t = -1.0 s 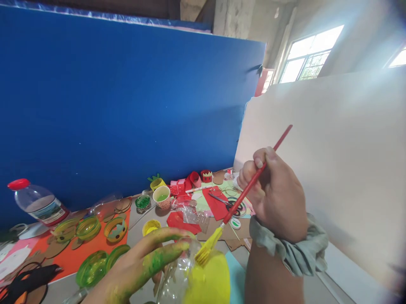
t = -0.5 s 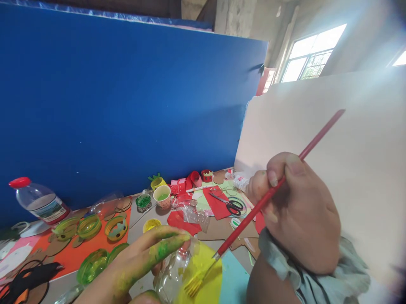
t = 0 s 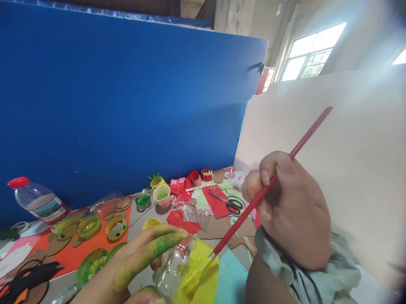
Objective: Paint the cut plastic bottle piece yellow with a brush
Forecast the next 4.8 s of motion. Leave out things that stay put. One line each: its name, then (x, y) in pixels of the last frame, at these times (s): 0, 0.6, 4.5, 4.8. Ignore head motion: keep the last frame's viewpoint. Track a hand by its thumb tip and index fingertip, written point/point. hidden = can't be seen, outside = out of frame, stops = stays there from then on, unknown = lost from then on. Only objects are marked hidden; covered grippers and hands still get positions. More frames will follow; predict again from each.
red-handled paintbrush: (257, 200) (280, 185) (241, 206) (213, 214)
clear and yellow cut plastic bottle piece: hidden (184, 271) (176, 277) (179, 279)
right hand: (277, 152)/(265, 181) (282, 159)/(268, 189) (263, 153)/(261, 176) (227, 156)/(226, 177)

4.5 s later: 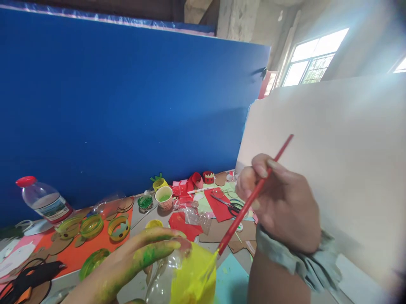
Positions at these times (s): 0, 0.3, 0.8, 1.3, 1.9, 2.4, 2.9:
red-handled paintbrush: (246, 209) (218, 216) (224, 211) (235, 208) (259, 210) (271, 209) (273, 207)
clear and yellow cut plastic bottle piece: (183, 276) (185, 278) (191, 273) (194, 274) (193, 279) hidden hidden
left hand: outside/(179, 246) (151, 284)/(175, 250) (163, 269)/(177, 245) (170, 261)/(181, 248) (173, 259)/(182, 250) unknown
right hand: (268, 158)/(266, 180) (232, 160)/(231, 180) (237, 158)/(237, 175) (250, 157)/(252, 173) (270, 161)/(270, 186) (285, 162)/(280, 191) (287, 162)/(282, 193)

